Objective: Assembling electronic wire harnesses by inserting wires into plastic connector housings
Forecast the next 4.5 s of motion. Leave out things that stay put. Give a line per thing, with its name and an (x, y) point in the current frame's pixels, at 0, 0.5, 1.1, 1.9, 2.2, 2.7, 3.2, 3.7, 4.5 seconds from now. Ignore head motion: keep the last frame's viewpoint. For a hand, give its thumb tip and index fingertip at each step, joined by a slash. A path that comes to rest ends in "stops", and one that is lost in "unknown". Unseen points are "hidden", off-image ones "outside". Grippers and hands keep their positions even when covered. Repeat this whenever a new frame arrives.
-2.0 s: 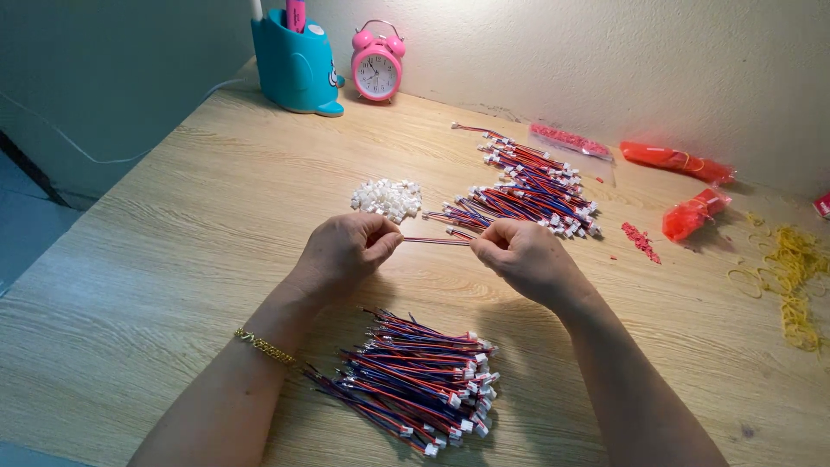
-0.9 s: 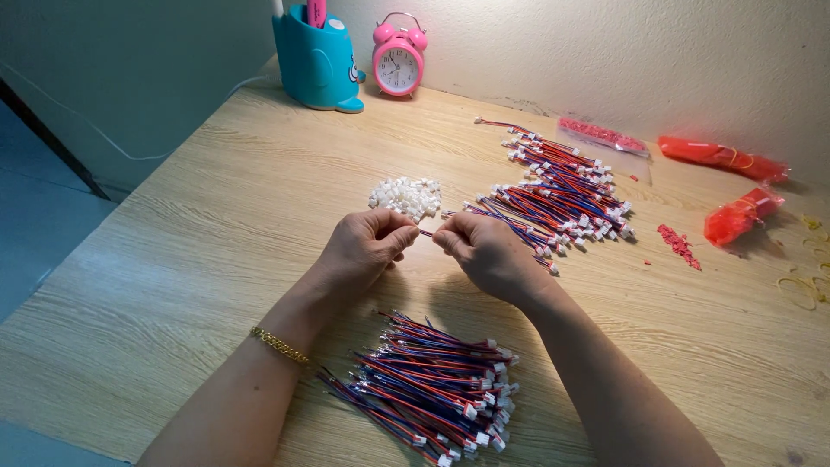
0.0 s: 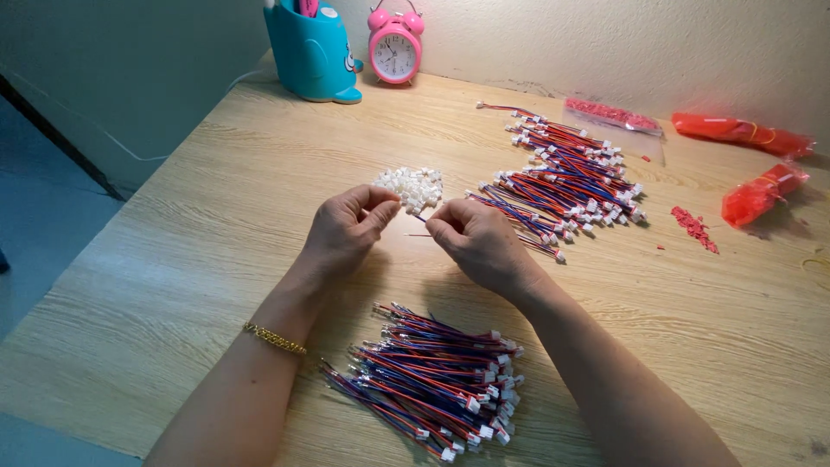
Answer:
red and blue wire harness: (438, 232) (439, 235) (440, 234) (435, 240) (435, 242) (436, 245) (434, 247) (432, 248) (426, 236)
white plastic connector housing: hidden (375, 204) (391, 210) (406, 226) (406, 231) (411, 235) (412, 239) (413, 242) (407, 231)
left hand: (394, 206)/(398, 202) (381, 208)/(374, 199) (391, 214)/(394, 203) (400, 225)/(404, 213) (403, 228)/(405, 215) (409, 234)/(407, 219) (416, 240)/(411, 220) (417, 244)/(416, 222) (409, 229)/(403, 213)
right hand: (429, 224)/(431, 227) (436, 230)/(436, 232) (436, 232)/(434, 235) (431, 240)/(430, 243) (431, 241)/(432, 245) (433, 240)/(436, 248) (432, 241)/(437, 250) (429, 241)/(434, 249) (422, 243)/(422, 238)

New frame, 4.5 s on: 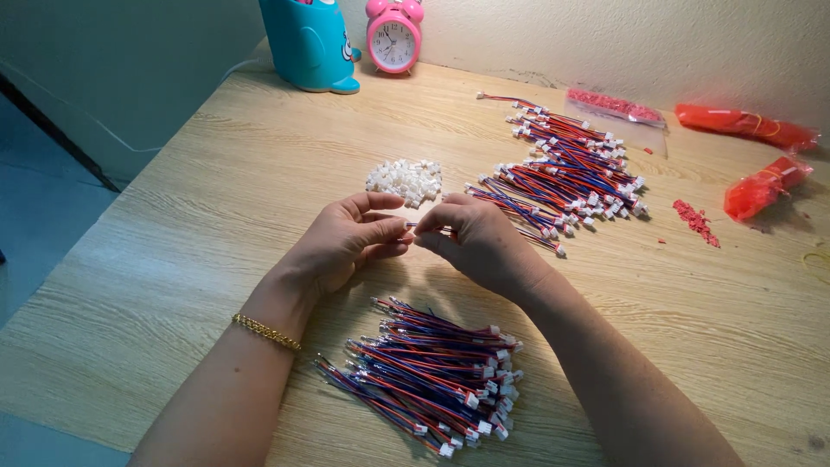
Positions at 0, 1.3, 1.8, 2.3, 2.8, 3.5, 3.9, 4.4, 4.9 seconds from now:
red and blue wire harness: (425, 231) (431, 232) (431, 229) (503, 235) (503, 235) hidden hidden hidden hidden
white plastic connector housing: (406, 226) (406, 231) (409, 226) (462, 217) (462, 217) hidden hidden hidden hidden
red and blue wire harness: hidden hidden hidden (452, 328) (451, 318) (456, 246) (446, 242) (444, 224) (425, 230)
left hand: (407, 224)/(402, 207) (408, 227)/(406, 210) (411, 223)/(406, 206) (418, 228)/(416, 210) (419, 229)/(419, 215) (414, 207)/(411, 177) (442, 239)/(449, 235) (396, 222)/(403, 226) (409, 228)/(412, 231)
right hand: (421, 238)/(421, 233) (424, 232)/(431, 234) (426, 235)/(428, 232) (490, 324)/(494, 326) (499, 334)/(500, 328) (501, 264)/(487, 221) (460, 248)/(438, 214) (493, 229)/(494, 241) (426, 232)/(424, 228)

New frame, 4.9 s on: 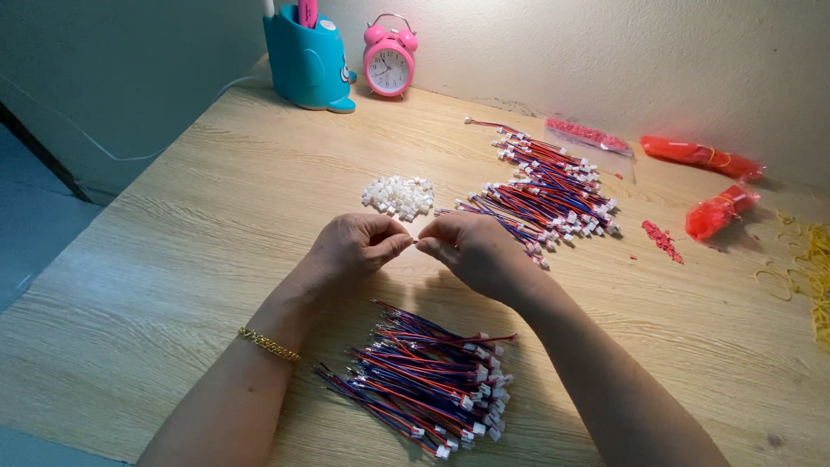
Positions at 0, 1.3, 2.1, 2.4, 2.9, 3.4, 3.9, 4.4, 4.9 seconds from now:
white plastic connector housing: hidden hidden hidden hidden (386, 207) (393, 215) (404, 235) stops
left hand: (406, 238)/(409, 241) (406, 230)/(410, 231) (358, 205)/(359, 198) (386, 212)/(385, 206) (385, 206)/(380, 205) (392, 216)/(386, 217) (403, 225)/(414, 229) stops
right hand: (422, 242)/(420, 239) (420, 237)/(417, 243) (425, 247)/(426, 248) (426, 245)/(426, 250) (426, 248)/(427, 250) (427, 243)/(427, 248) (421, 248)/(423, 249) (422, 250)/(422, 252) (423, 252)/(425, 257)

